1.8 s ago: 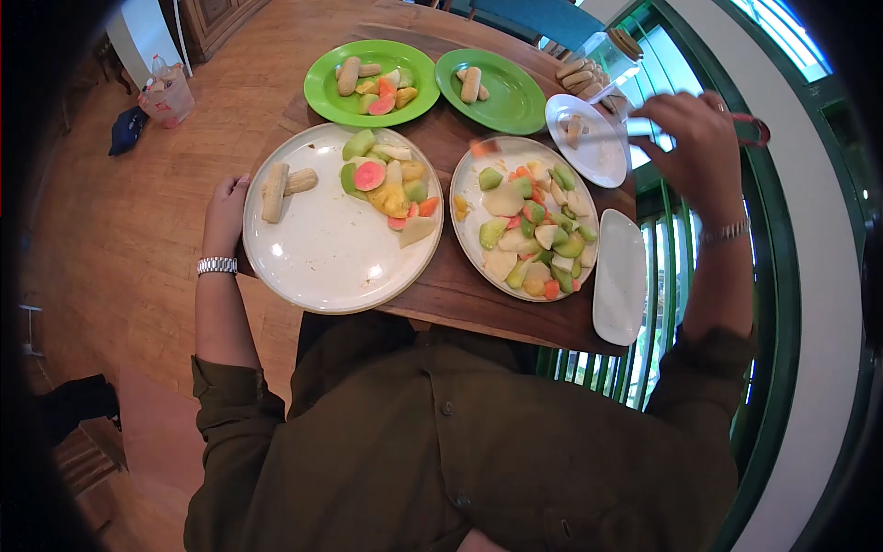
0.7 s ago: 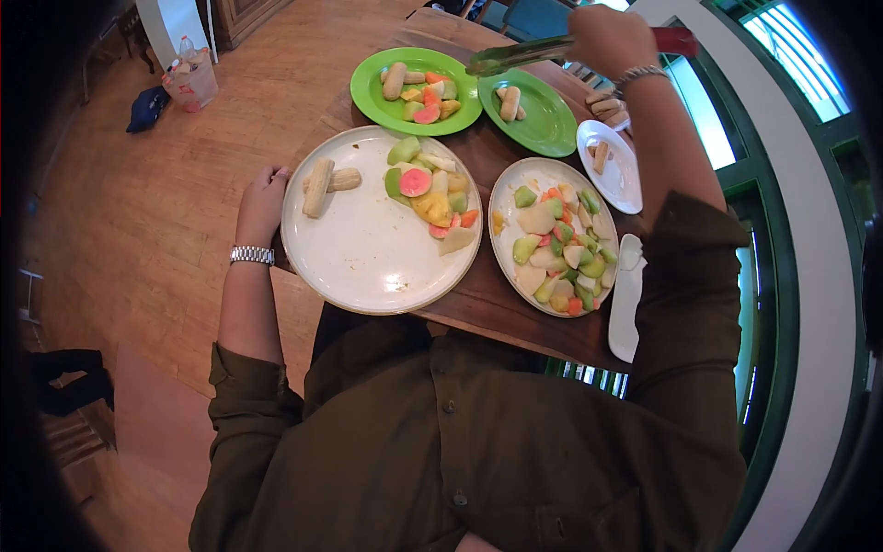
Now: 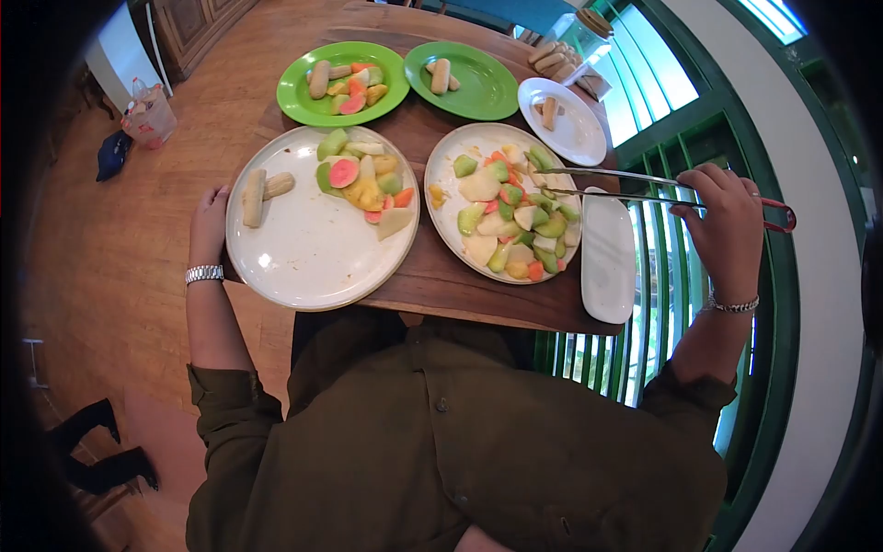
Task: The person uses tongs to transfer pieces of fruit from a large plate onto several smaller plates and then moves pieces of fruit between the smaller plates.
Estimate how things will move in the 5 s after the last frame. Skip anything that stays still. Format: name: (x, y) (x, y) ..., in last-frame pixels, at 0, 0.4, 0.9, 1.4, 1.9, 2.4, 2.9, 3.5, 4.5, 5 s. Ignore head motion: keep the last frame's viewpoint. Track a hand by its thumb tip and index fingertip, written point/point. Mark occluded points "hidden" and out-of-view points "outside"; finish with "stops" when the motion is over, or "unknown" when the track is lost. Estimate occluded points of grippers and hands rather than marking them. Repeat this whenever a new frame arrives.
metal tongs with red handle: (662, 192) (643, 182) (615, 179) (609, 173) (599, 170) (519, 91) (486, 76) (476, 48) (480, 41) (601, 124)
broad cream fruit slice: (479, 186) (479, 186) (479, 186) (466, 178) (466, 170) (414, 66) (384, 63) (376, 41) (363, 57) (363, 57)
right hand: (683, 202)/(688, 178) (658, 189)/(659, 168) (637, 180)/(630, 163) (633, 175)/(625, 158) (627, 173)/(622, 157) (529, 100)/(543, 99) (479, 69)/(502, 83) (469, 50)/(489, 47) (489, 37)/(478, 28) (630, 179)/(655, 144)

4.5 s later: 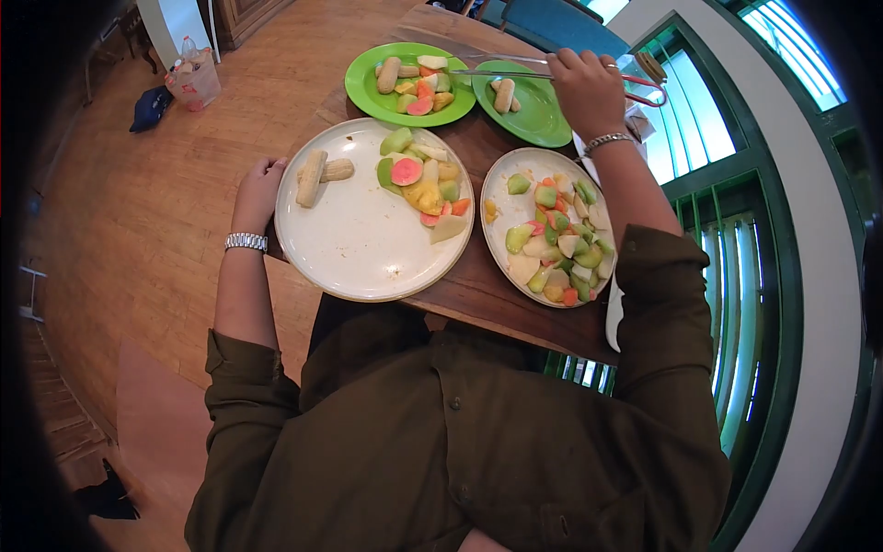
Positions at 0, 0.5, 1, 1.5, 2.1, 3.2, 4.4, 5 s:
metal tongs with red handle: (555, 72) (654, 172) (625, 227) (622, 236) (615, 238) (605, 243) (666, 214) (670, 183)
green fruit chunk: (545, 196) (545, 196) (545, 196) (545, 196) (545, 196) (545, 196) (545, 196) (565, 158)
right hand: (564, 70)/(555, 60) (672, 226)/(698, 198) (644, 289)/(666, 263) (645, 294)/(664, 267) (639, 294)/(659, 266) (637, 296)/(658, 263) (682, 221)/(678, 199) (689, 191)/(687, 177)

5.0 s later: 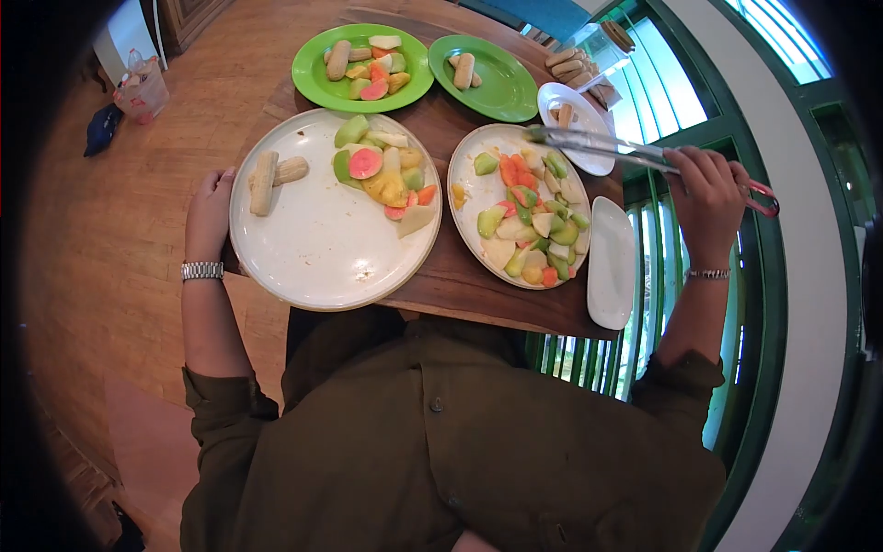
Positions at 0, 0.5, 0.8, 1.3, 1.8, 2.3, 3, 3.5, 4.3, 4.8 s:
metal tongs with red handle: (651, 157) (605, 99) (642, 126) (645, 180) (649, 165) (617, 114) (657, 187) (647, 214) (645, 121) (612, 94)
green fruit chunk: (535, 134) (497, 86) stops
pale yellow fruit wedge: hidden (533, 160) (533, 160) (533, 160) (539, 139) (517, 97) stops
orange papaya chunk: (520, 166) (520, 166) (520, 166) (520, 166) (520, 166) (520, 166) (520, 166) (520, 166) (537, 79) (516, 83)
right hand: (672, 165)/(670, 151) (614, 96)/(611, 94) (659, 137)/(656, 121) (659, 190)/(657, 165) (666, 174)/(668, 160) (628, 113)/(620, 104) (671, 194)/(669, 173) (658, 226)/(665, 210) (654, 129)/(661, 121) (614, 90)/(620, 86)

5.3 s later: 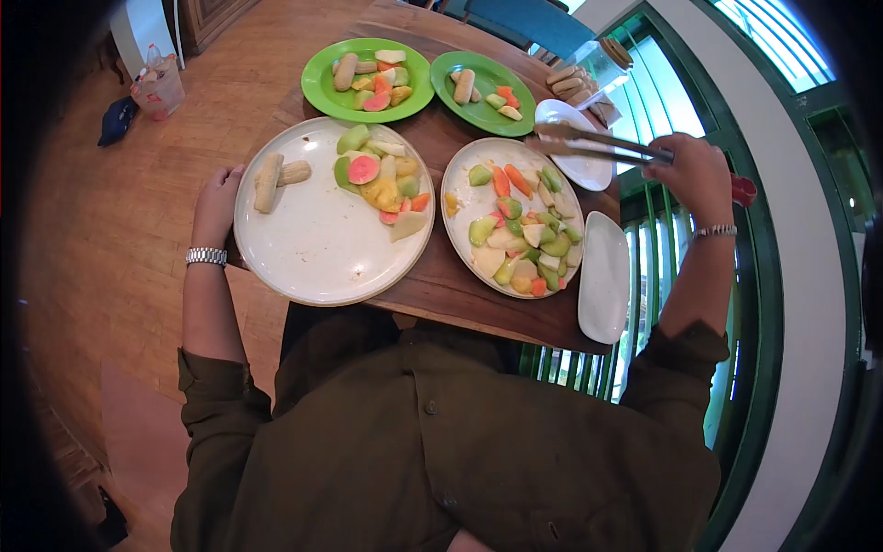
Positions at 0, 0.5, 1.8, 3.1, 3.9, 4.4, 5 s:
metal tongs with red handle: (646, 155) (638, 197) (607, 103) (664, 225) (608, 91) (603, 97) (639, 200)
white fruit chunk: hidden hidden hidden (579, 214) (497, 71) (494, 86) (494, 86)
right hand: (651, 168)/(657, 151) (647, 207)/(647, 189) (604, 106)/(598, 99) (677, 230)/(673, 216) (617, 95)/(610, 85) (605, 99)/(600, 91) (651, 212)/(651, 189)

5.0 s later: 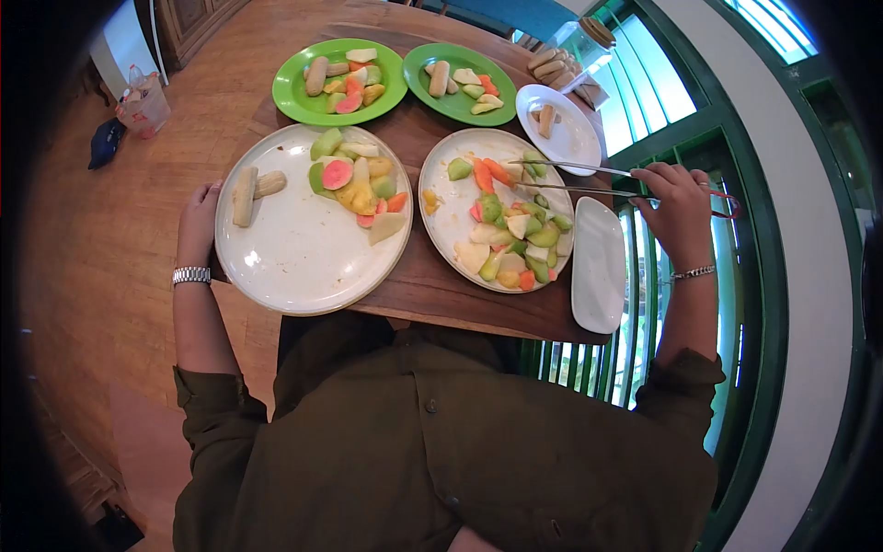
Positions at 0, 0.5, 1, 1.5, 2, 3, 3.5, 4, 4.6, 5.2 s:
metal tongs with red handle: (628, 184) (612, 184) (607, 184) (611, 214) (656, 247) (620, 121) (601, 109) (582, 91) (658, 237) (639, 224)
right hand: (641, 195)/(639, 171) (624, 198)/(626, 174) (617, 199)/(622, 176) (633, 223)/(629, 193) (681, 263)/(686, 235) (636, 127)/(627, 114) (611, 117)/(604, 105) (590, 92)/(583, 88) (676, 255)/(681, 232) (657, 244)/(663, 228)

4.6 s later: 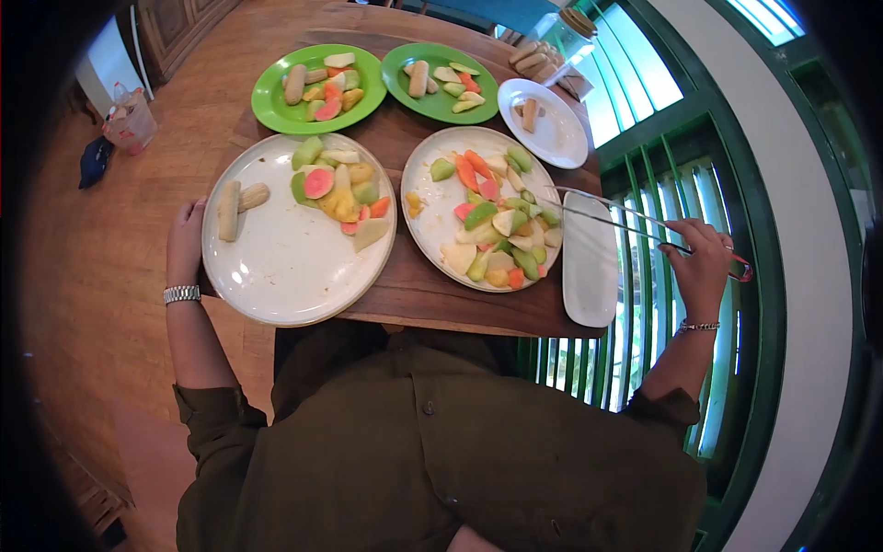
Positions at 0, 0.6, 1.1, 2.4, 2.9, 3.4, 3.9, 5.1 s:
metal tongs with red handle: (648, 228) (628, 216) (584, 147) (612, 190) (613, 189) (623, 151) (565, 97) (641, 291)
small pale fruit piece: (515, 179) (524, 170) (483, 92) (480, 79) stops
pink guava wedge: (488, 189) (488, 189) (488, 189) (488, 189) (488, 189) (496, 125) (456, 94) (462, 102)
right hand: (667, 245)/(671, 222) (647, 235)/(653, 218) (594, 159)/(601, 149) (634, 217)/(642, 194) (632, 195)/(624, 173) (645, 161)/(641, 147) (577, 102)/(562, 86) (668, 302)/(670, 279)

